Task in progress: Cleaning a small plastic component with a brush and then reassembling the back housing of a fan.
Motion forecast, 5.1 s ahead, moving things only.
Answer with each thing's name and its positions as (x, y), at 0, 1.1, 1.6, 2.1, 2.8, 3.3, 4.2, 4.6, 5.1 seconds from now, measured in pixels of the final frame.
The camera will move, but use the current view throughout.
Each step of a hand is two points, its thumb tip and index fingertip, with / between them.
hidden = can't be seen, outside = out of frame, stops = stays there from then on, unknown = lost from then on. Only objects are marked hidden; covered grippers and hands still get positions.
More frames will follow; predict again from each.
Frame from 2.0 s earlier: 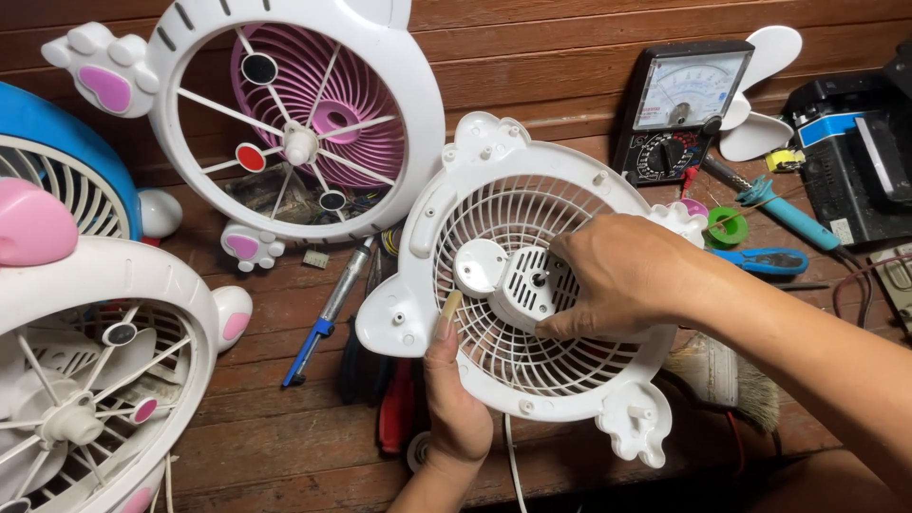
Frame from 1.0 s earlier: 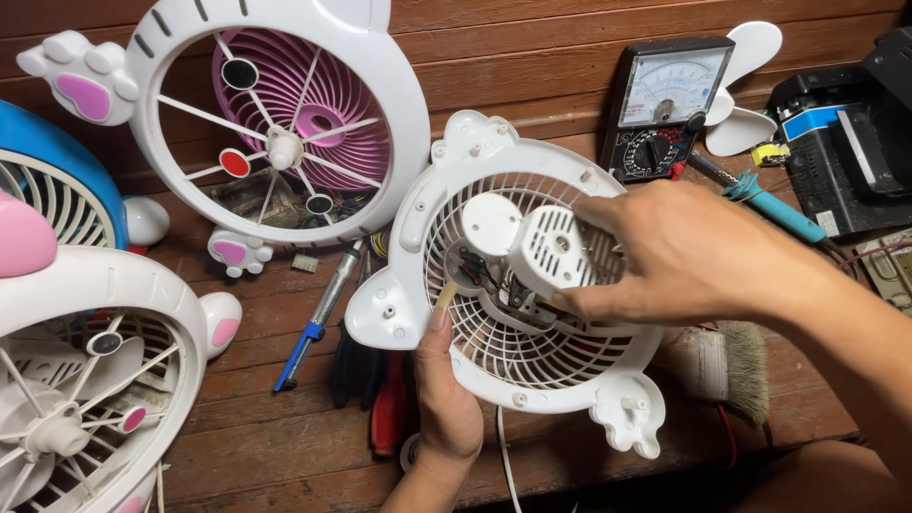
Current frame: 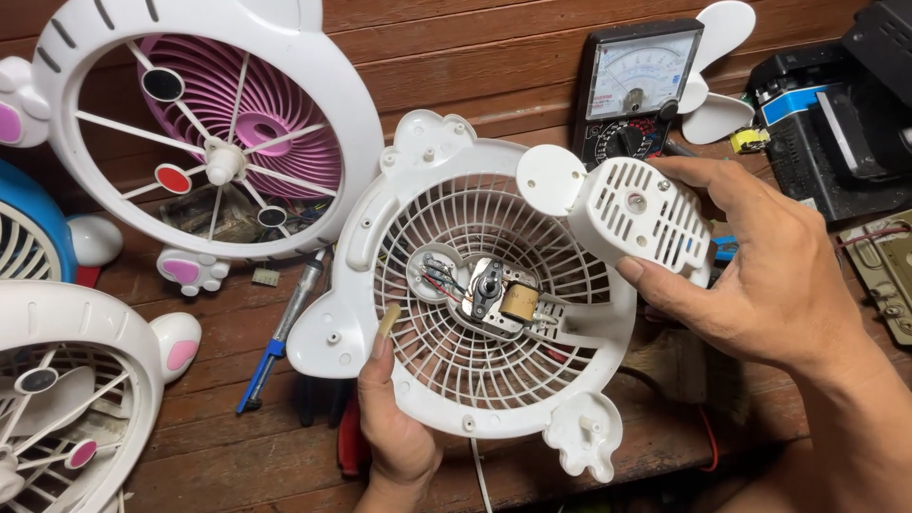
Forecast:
white fan back housing with grille and motor: (482, 288) (480, 286) (467, 286) (446, 283) (400, 267) (410, 275) (477, 262) (450, 259) (454, 268)
white slotted motor cover: (633, 214) (647, 221) (704, 211) (789, 255) (760, 201) (583, 275) (574, 274) stops
left hand: (380, 345)/(397, 295) (398, 373)/(401, 331) (388, 372)/(412, 322) (373, 377)/(388, 322) (322, 409)/(324, 342) (309, 376)/(331, 299) (237, 337)/(306, 229) (155, 318)/(255, 194) (219, 364)/(277, 297)
right hand: (632, 268)/(658, 163) (684, 223)/(640, 200) (722, 235)/(663, 203) (862, 274)/(724, 202) (774, 230)/(739, 165) (611, 294)/(628, 224) (605, 348)/(601, 289) (650, 351)/(637, 282) (616, 389)/(601, 299)

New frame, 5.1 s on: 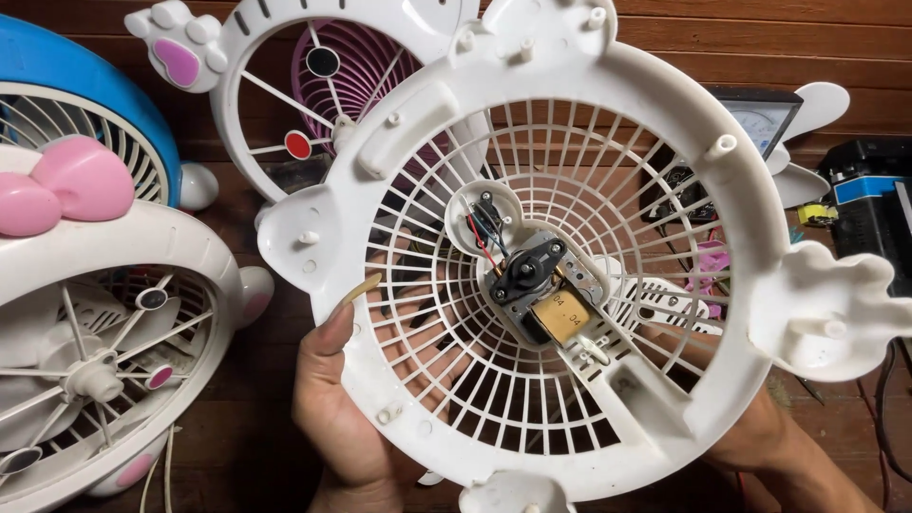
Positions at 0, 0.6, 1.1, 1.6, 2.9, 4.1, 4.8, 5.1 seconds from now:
white fan back housing with grille and motor: (542, 271) (557, 266) (516, 261) (494, 255) (548, 291) stops
white slotted motor cover: (656, 304) (656, 304) (642, 306) (652, 312) (591, 279) (549, 289) stops
left hand: (345, 309)/(397, 261) (347, 315)/(408, 258) (354, 282)/(409, 216) (384, 315)/(425, 257) (448, 343)/(474, 290) (458, 359)/(471, 306) (464, 345)/(475, 295) (467, 362)/(475, 311)
right hand: (663, 421)/(659, 331) (699, 435)/(691, 330) (697, 372)/(710, 272) (656, 361)/(686, 254) (630, 334)/(682, 189) (556, 361)/(585, 256) (554, 366)/(585, 253) (549, 373)/(582, 255)

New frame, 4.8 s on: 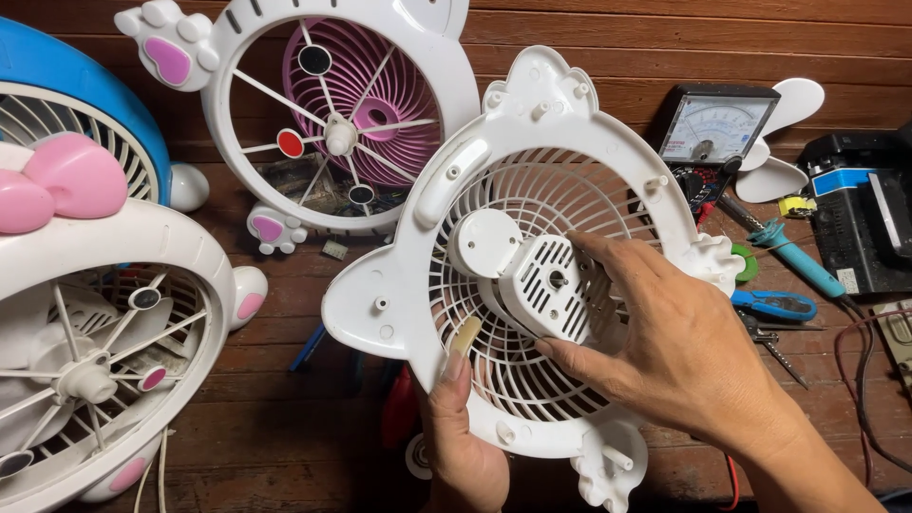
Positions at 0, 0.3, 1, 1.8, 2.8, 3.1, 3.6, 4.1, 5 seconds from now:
white fan back housing with grille and motor: (542, 282) (540, 281) (548, 283) (549, 275) (567, 269) (575, 261) (590, 265) (579, 259) (577, 259)
white slotted motor cover: (544, 281) (543, 284) (548, 286) (559, 274) (579, 270) (576, 266) (575, 269) stops
left hand: (460, 336)/(470, 289) (463, 353)/(469, 305) (461, 358)/(469, 317) (485, 339)/(414, 277) (512, 332)/(446, 245) (515, 326)/(438, 254) (513, 314)/(450, 252) (499, 309)/(442, 250) (497, 328)/(453, 264)
right hand: (548, 355)/(576, 243) (544, 361)/(573, 245) (549, 358)/(577, 245) (567, 325)/(574, 229) (587, 327)/(606, 229) (588, 328)/(609, 231) (581, 329)/(609, 239) (573, 334)/(603, 240) (578, 329)/(595, 236)

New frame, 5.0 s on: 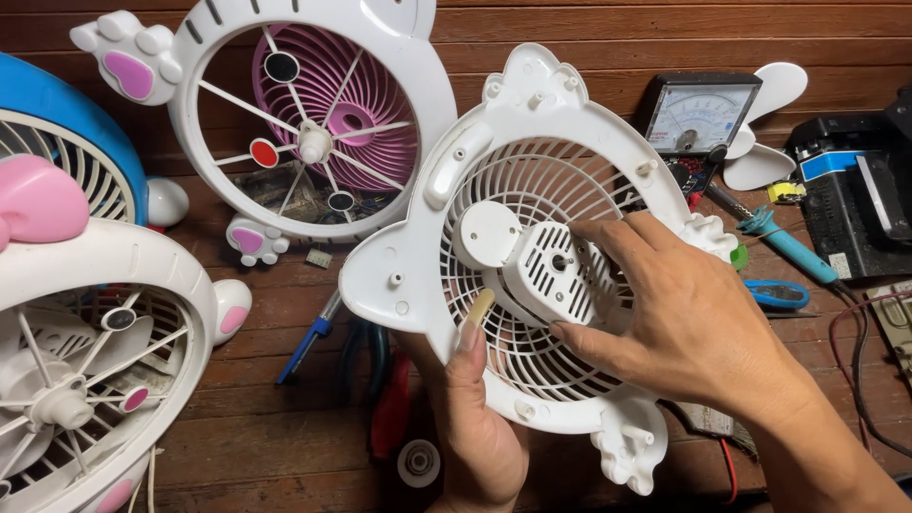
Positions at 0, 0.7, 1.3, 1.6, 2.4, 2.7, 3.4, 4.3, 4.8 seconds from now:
white slotted motor cover: (550, 269) (551, 266) (559, 263) (634, 220) (644, 221) (581, 256) (530, 260) (524, 257) (536, 259)
small metal screw: hidden hidden hidden hidden hidden (589, 284) (538, 299) (544, 298) (593, 269)
small metal screw: hidden hidden hidden hidden hidden hidden hidden (560, 225) (577, 234)
left hand: (473, 339)/(430, 272) (475, 337)/(411, 261) (466, 324)/(437, 262) (445, 314)/(462, 269) (452, 325)/(401, 320) (501, 323)/(503, 273) (501, 285)/(510, 265) (510, 294)/(499, 282) (531, 303)/(516, 273)
right hand: (562, 332)/(576, 237) (559, 328)/(577, 230) (571, 327)/(588, 224) (633, 300)/(670, 172) (681, 256)/(646, 195) (601, 326)/(611, 201) (553, 314)/(579, 216) (576, 318)/(575, 275) (582, 310)/(570, 295)

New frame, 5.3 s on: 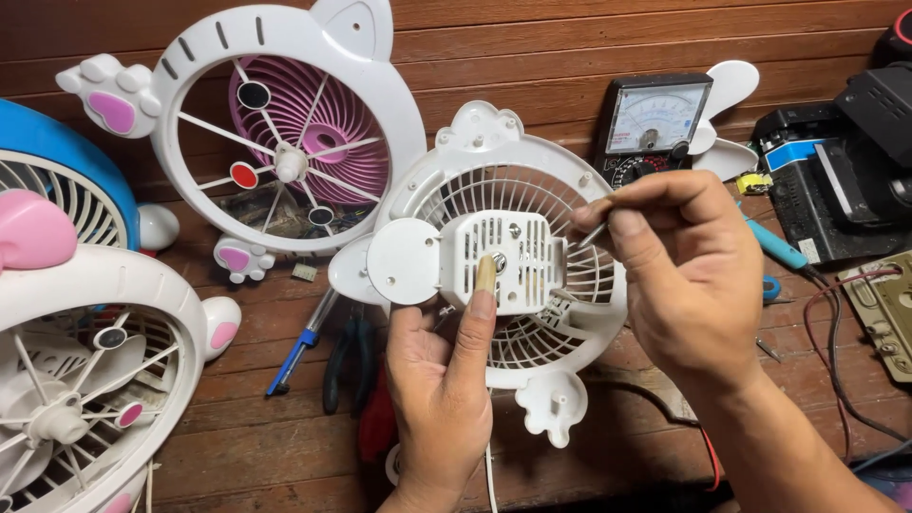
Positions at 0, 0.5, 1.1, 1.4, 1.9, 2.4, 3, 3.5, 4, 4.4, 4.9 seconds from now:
white slotted motor cover: (489, 262) (510, 285) (503, 280) (509, 285) (544, 296) (565, 307) (625, 344) (621, 343) (622, 340) (594, 328) (521, 286)
small metal screw: (514, 229) (552, 253) hidden hidden hidden hidden hidden hidden hidden hidden hidden
left hand: (483, 297)/(467, 251) (524, 316)/(520, 268) (520, 311)/(521, 263) (529, 324)/(514, 279) (572, 343)/(551, 291) (598, 364)/(555, 308) (623, 393)/(614, 382) (632, 404)/(607, 388) (616, 395)/(610, 383) (604, 395)/(565, 360) (530, 333)/(515, 268)
right hand: (618, 215)/(622, 201) (561, 252)/(573, 249) (547, 258)/(557, 252) (557, 266)/(564, 256) (601, 275)/(597, 265) (650, 262)/(630, 300) (653, 287)/(640, 332) (657, 323)/(658, 312) (658, 293)/(638, 334) (653, 324)/(648, 304) (700, 317)/(722, 327)

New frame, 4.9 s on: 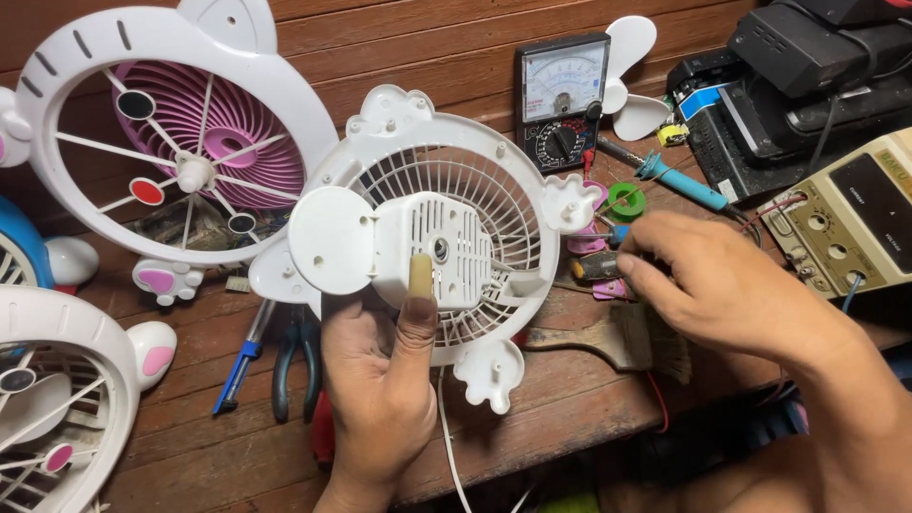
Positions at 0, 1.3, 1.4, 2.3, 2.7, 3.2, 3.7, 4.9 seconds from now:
white slotted motor cover: (420, 251) (429, 246) (430, 247) (440, 225) (427, 244) stops
left hand: (430, 294)/(418, 235) (417, 271)/(407, 229) (418, 270)/(406, 241) (255, 261)/(216, 244) (281, 261)/(230, 250) (289, 263)/(249, 247) (294, 265)/(254, 251) (299, 264)/(256, 248)
right hand: (622, 262)/(645, 269) (619, 286)/(592, 266) (614, 240)/(622, 232) (447, 280)/(475, 190) (441, 295)/(460, 211) (446, 296)/(443, 201) (436, 291)/(455, 226) (433, 293)/(440, 204)

